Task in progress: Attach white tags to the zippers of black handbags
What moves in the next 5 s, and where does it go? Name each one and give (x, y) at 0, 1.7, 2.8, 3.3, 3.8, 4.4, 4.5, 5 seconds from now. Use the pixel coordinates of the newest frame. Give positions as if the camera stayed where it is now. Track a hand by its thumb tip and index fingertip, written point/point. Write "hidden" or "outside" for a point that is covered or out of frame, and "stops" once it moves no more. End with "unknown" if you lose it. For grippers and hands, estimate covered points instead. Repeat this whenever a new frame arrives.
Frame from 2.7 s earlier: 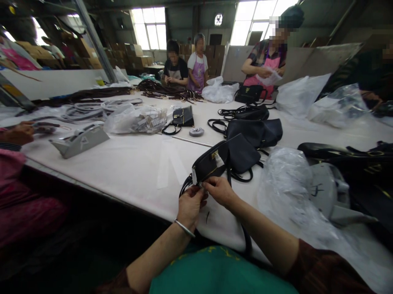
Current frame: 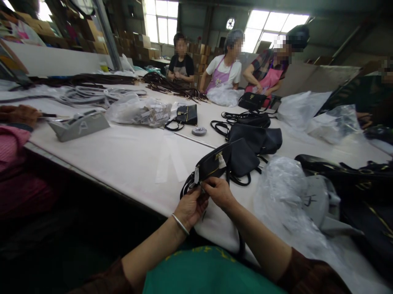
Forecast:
right hand: (203, 184)/(202, 188) (207, 186)/(203, 187) (352, 215)/(352, 220) (359, 235)/(356, 245) (338, 230)/(330, 230) (204, 188)/(204, 193) stops

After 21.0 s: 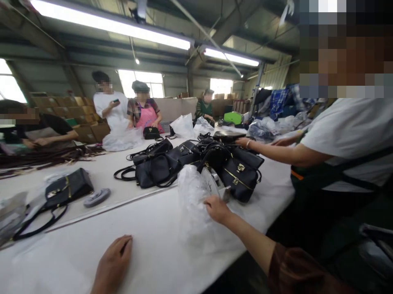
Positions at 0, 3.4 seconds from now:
right hand: (208, 204)/(204, 206) (206, 212)/(203, 215)

